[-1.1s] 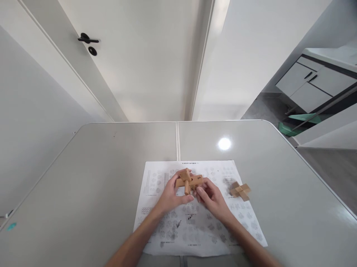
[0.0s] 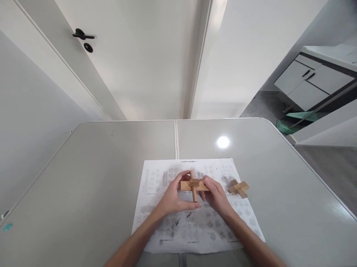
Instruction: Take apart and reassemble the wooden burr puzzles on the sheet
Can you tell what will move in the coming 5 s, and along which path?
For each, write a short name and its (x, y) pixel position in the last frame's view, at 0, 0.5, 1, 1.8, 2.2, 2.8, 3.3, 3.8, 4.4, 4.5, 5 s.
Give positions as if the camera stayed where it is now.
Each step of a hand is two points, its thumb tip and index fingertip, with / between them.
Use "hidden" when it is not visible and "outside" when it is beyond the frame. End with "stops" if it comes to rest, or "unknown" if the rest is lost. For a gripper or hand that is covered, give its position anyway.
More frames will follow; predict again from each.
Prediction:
flat wooden piece with C-shaped cutout: (194, 190) (194, 186) (191, 186) (189, 183) (190, 185) (192, 188) (192, 190) (192, 190) (191, 189) (191, 189) (159, 173)
flat wooden piece with side notch: (195, 182) (198, 184) (195, 180) (193, 180) (189, 182) (192, 185) (192, 186) (192, 187) (190, 187) (190, 187) (186, 188)
flat wooden piece with closed slot: (192, 185) (187, 183) (185, 180) (187, 180) (188, 180) (189, 182) (190, 184) (190, 184) (189, 185) stops
left hand: (201, 207)/(191, 172) (201, 206)/(192, 170) (199, 199)/(190, 168) (199, 194)/(189, 169) (201, 197)/(189, 171) (203, 203)/(192, 174) (203, 205)/(193, 174) (202, 205)/(194, 173) (203, 205)/(192, 172) (202, 206)/(192, 172) (168, 182)/(160, 162)
right hand: (206, 179)/(205, 193) (201, 181)/(200, 191) (197, 183)/(190, 184) (203, 178)/(197, 178) (199, 181)/(196, 182) (202, 185)/(200, 185) (200, 187)/(197, 187) stops

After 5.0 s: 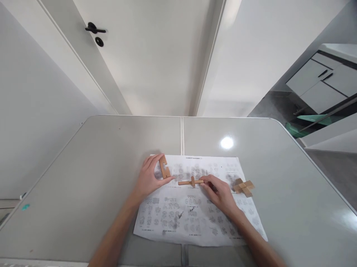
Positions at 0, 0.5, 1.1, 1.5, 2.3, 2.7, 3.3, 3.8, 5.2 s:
flat wooden piece with side notch: (190, 182) (191, 182) (192, 183) (188, 194) (154, 202) (135, 175) (145, 171) (148, 171) (153, 169)
flat wooden piece with closed slot: (193, 182) (193, 181) (195, 182) (194, 190) (183, 198) (188, 179) (167, 165) stops
left hand: (173, 176)/(165, 156) (166, 175)/(161, 156) (187, 189)/(188, 183) (185, 194)/(184, 202) (150, 200)/(148, 212) (134, 177)/(139, 188) (147, 174)/(145, 187) (150, 176)/(148, 185) (169, 203)/(167, 209)
right hand: (203, 184)/(200, 184) (203, 183)/(199, 182) (203, 183)/(200, 182) (191, 199)/(190, 194) (183, 203)/(187, 203) (183, 168)/(182, 180) (162, 161)/(168, 163) (163, 161)/(165, 161) (243, 194)/(252, 193)

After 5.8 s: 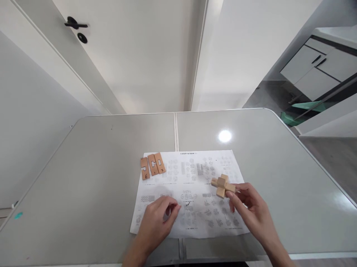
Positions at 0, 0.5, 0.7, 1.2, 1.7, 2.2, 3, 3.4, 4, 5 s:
thick notched wooden bar: (224, 186) (196, 197) (197, 202) (198, 202) (196, 202) (195, 202) (199, 199) (200, 196) (200, 196) (201, 202)
thick notched wooden bar: (221, 191) (194, 206) (196, 213) (197, 214) (197, 213) (193, 213) (183, 211) (191, 216) (187, 206) (195, 203)
thick wooden bar with marked end: (223, 182) (190, 201) (188, 205) (187, 203) (186, 203) (183, 202) (180, 201) (188, 205) (207, 207) (207, 206)
left hand: (177, 205)/(176, 212) (196, 210)/(197, 194) (198, 224)/(192, 191) (200, 223)/(191, 194) (199, 221)/(189, 201) (196, 218)/(186, 199) (186, 221)/(177, 194) (194, 231)/(185, 198) (189, 219)/(187, 192) (205, 218)/(211, 190)
right hand: (230, 192)/(233, 194) (202, 214)/(201, 205) (200, 214)/(198, 214) (200, 212)/(200, 213) (200, 218)/(196, 208) (195, 220)/(191, 195) (198, 206)/(200, 186) (200, 213)/(196, 201) (216, 209)/(212, 207) (208, 194)/(208, 197)

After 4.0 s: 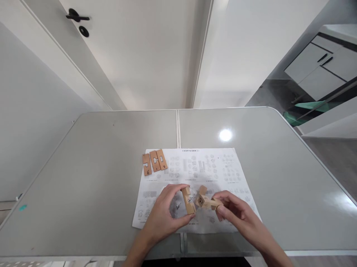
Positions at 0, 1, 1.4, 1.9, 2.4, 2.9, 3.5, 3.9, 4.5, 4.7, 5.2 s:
thick notched wooden bar: (201, 193) (203, 198) (203, 200) (161, 189) (150, 188) stops
thick notched wooden bar: (189, 201) (197, 198) (197, 201) (157, 192) (146, 192) stops
thick wooden bar with marked end: (209, 202) (208, 202) (208, 201) (166, 185) (155, 183) stops
left hand: (191, 214)/(189, 187) (206, 213)/(213, 187) (209, 214)/(212, 192) (167, 193)/(162, 178) (158, 190)/(147, 179) (132, 164)/(131, 162) (134, 157)/(134, 159) stops
right hand: (219, 205)/(213, 203) (210, 190)/(209, 194) (211, 188)/(209, 188) (210, 190)/(207, 188) (209, 191)/(207, 189) (211, 176)/(208, 180) (210, 162)/(209, 168) stops

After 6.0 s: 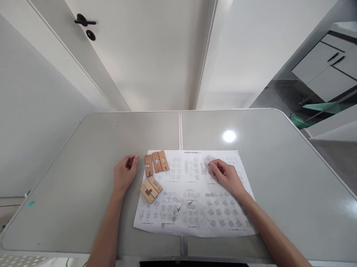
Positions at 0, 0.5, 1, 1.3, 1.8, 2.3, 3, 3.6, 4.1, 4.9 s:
left hand: (137, 158)/(137, 160) (142, 159)/(142, 159) (151, 163)/(147, 159) (144, 158)/(142, 158) (138, 155)/(138, 157) (138, 155)/(138, 158) (139, 156)/(139, 158) (140, 156)/(138, 159) (139, 156)/(139, 159) (149, 163)/(146, 164)

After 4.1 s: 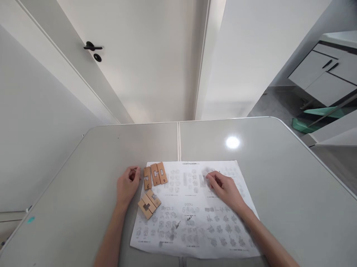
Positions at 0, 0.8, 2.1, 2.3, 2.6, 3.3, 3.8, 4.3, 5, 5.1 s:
flat wooden piece with C-shaped cutout: (155, 174) (155, 174) (197, 194) (196, 199) (196, 199) (196, 199) (196, 199) (196, 199) hidden hidden
flat wooden piece with side notch: (147, 178) (148, 176) (187, 185) (187, 184) (188, 185) (188, 187) (189, 194) (191, 198) (195, 202) (194, 202)
flat wooden piece with closed slot: (162, 173) (162, 173) (200, 199) (201, 198) (202, 197) (206, 190) (206, 192) (209, 192) (198, 202) (201, 201)
left hand: (140, 169)/(139, 171) (149, 175)/(146, 177) (186, 189)/(182, 186) (183, 189)/(180, 188) (185, 190)/(180, 194) (183, 190)/(179, 197) (183, 188)/(182, 197) (185, 191)/(182, 203) (188, 197)/(185, 209) (187, 197)/(184, 209)
right hand: (209, 176)/(210, 184) (209, 176)/(210, 185) (204, 187)/(207, 187) (197, 205)/(203, 188) (197, 205)/(203, 185) (203, 200)/(208, 180) (213, 208)/(209, 183) (218, 210)/(211, 184) (206, 226)/(202, 194) (208, 223)/(204, 193)

